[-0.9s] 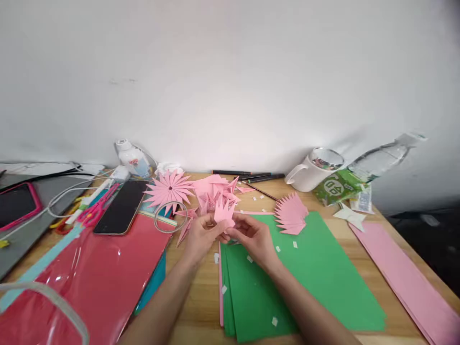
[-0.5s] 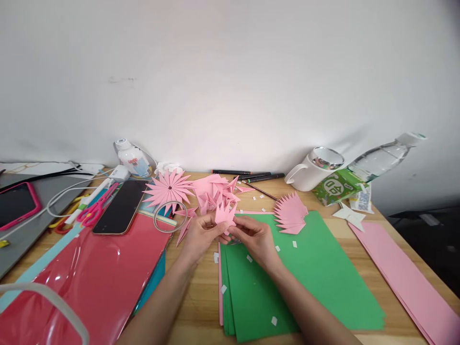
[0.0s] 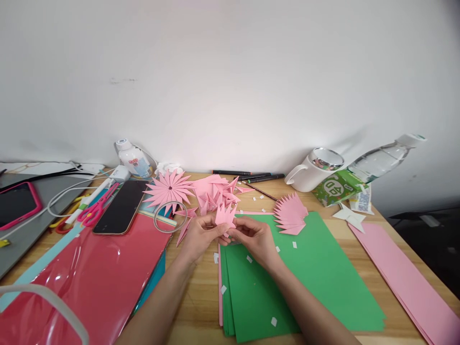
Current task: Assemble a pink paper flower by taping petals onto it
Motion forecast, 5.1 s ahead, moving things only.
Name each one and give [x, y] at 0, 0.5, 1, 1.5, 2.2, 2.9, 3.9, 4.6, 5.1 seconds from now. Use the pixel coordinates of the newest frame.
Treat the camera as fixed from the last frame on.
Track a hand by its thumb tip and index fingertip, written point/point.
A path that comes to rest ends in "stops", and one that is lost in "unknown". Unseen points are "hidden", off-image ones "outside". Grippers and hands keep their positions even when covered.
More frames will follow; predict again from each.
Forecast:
small pink paper petal fan: [225, 215] [228, 215] [228, 214] [230, 222] [228, 219] [230, 218] [238, 215] [242, 223] [231, 215]
left hand: [233, 226]/[231, 226] [234, 226]/[232, 230] [234, 225]/[231, 229] [239, 230]/[236, 235] [235, 228]/[232, 236] [236, 229]/[230, 234] [236, 232]/[231, 248] [246, 243]/[238, 260] [237, 229]/[228, 250]
right hand: [227, 235]/[229, 226] [228, 235]/[229, 225] [228, 233]/[230, 226] [234, 226]/[234, 226] [228, 238]/[226, 230] [229, 238]/[232, 232] [236, 230]/[238, 228] [233, 238]/[237, 235] [249, 219]/[234, 220]

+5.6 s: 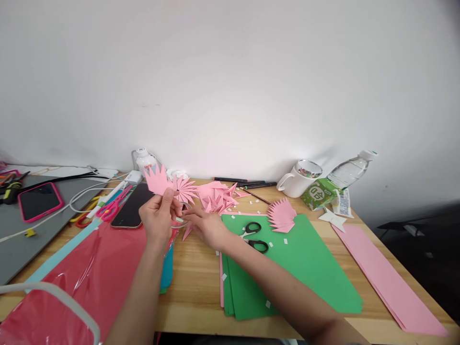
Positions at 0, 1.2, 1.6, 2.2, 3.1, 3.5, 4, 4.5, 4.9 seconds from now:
small pink paper petal fan: [159, 181] [211, 195] [191, 194] [211, 206] [194, 202] [193, 201] [201, 203] [195, 204] [199, 205]
thin white tape roll: [178, 217] [228, 223] [217, 224] [227, 222] [215, 216] [214, 215] [215, 218] stops
black-handled scissors: [249, 238] [249, 238] [249, 238] [249, 238] [248, 239] [247, 229] [233, 232] [244, 228] [234, 236]
left hand: [174, 190]/[179, 195] [220, 205]/[224, 217] [202, 200]/[207, 209] [218, 212]/[220, 221] [206, 207]/[209, 220] [204, 206]/[208, 219] [209, 208]/[209, 226] [204, 208]/[207, 218] [208, 209]/[211, 218]
right hand: [192, 224]/[182, 220] [238, 220]/[233, 218] [228, 229]/[227, 233] [231, 223]/[234, 224] [267, 239]/[247, 230] [254, 237]/[248, 212] [225, 232]/[223, 219] [237, 230]/[239, 211] [226, 244]/[225, 224]

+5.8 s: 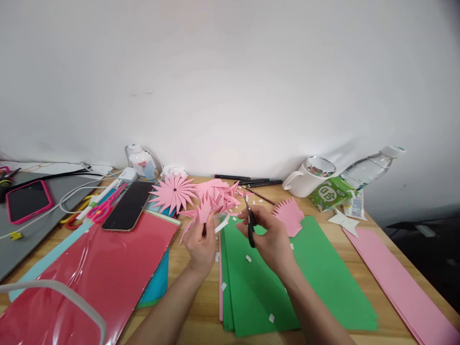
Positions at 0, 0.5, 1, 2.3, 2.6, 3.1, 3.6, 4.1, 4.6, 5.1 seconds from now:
small pink paper petal fan: [204, 210] [211, 207] [187, 210] [197, 204] [205, 201] [207, 201] [218, 203] [220, 203] [214, 201] [195, 195]
thin white tape roll: [221, 225] [224, 222] [215, 217] [217, 219] [218, 226] [212, 240] stops
black-handled scissors: [250, 222] [248, 215] [250, 234] [265, 228] [255, 243] stops
small white tape piece: hidden hidden hidden hidden [247, 233] [242, 233] [240, 230] [240, 195] [231, 196] [223, 206]
left hand: [211, 215]/[214, 222] [215, 214]/[215, 234] [199, 212]/[203, 224] [206, 210]/[204, 232] [214, 208]/[209, 225] [212, 211]/[206, 228] [227, 213]/[228, 222] [229, 218]/[232, 230] [224, 213]/[229, 221] [213, 205]/[216, 209]
right hand: [241, 223]/[243, 215] [243, 215]/[245, 212] [236, 241]/[241, 221] [254, 228]/[256, 216] [268, 254]/[247, 239] [247, 231]/[242, 231] [246, 232]/[246, 237] [243, 199]/[244, 198] [231, 194]/[237, 206] [226, 205]/[229, 212]

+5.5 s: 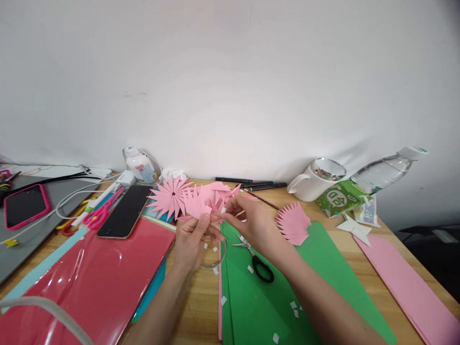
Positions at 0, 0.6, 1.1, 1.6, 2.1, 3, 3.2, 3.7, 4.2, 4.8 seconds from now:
small pink paper petal fan: [196, 205] [193, 203] [208, 207] [213, 209] [216, 209] [207, 209] [209, 209] stops
left hand: [212, 217]/[218, 220] [210, 214]/[215, 217] [220, 219]/[223, 226] [228, 224]/[228, 231] [231, 224]/[227, 236] [222, 218]/[210, 240] [225, 220]/[210, 244] [230, 224]/[213, 246] [230, 225]/[219, 244] [228, 225]/[224, 239]
right hand: [222, 214]/[225, 214] [225, 211]/[219, 217] [226, 210]/[228, 217] [226, 211]/[228, 216] [225, 212]/[226, 215] [216, 215]/[215, 218] [220, 215]/[218, 219] [224, 213]/[222, 218] [225, 217]/[223, 222] [221, 217]/[219, 224]

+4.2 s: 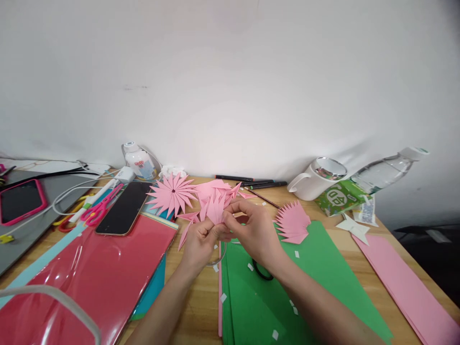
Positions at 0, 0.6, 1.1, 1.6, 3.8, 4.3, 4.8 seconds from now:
small pink paper petal fan: [216, 208] [213, 209] [216, 209] [219, 209] [209, 216] [208, 216] [205, 215]
right hand: [226, 215]/[224, 220] [223, 214]/[220, 221] [223, 216]/[222, 224] [223, 215]/[225, 222] [219, 226]/[219, 227] stops

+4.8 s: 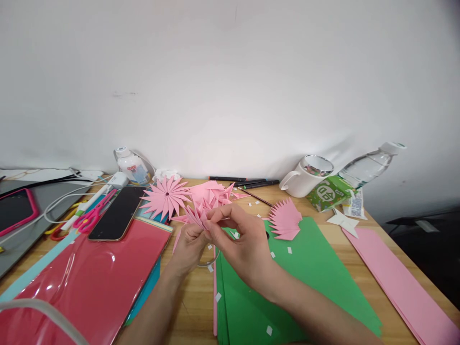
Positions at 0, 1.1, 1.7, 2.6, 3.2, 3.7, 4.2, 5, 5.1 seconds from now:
small pink paper petal fan: [195, 217] [205, 211] [210, 213] [203, 207] [209, 208] [213, 211] [207, 208] stops
small white tape piece: hidden hidden hidden [242, 236] [233, 232] [231, 228] [226, 229] [228, 223] [230, 222]
left hand: [213, 231]/[218, 243] [216, 229]/[219, 239] [213, 236]/[218, 255] [215, 218]/[223, 230] [219, 219]/[223, 228] [224, 221]/[225, 231] [218, 218]/[225, 227] stops
right hand: [211, 225]/[209, 227] [218, 215]/[213, 210] [213, 233]/[201, 200] [253, 230]/[247, 231] [242, 234]/[238, 236] [234, 230]/[233, 237] [227, 228]/[231, 233] [238, 231]/[226, 226] [238, 226]/[228, 224]

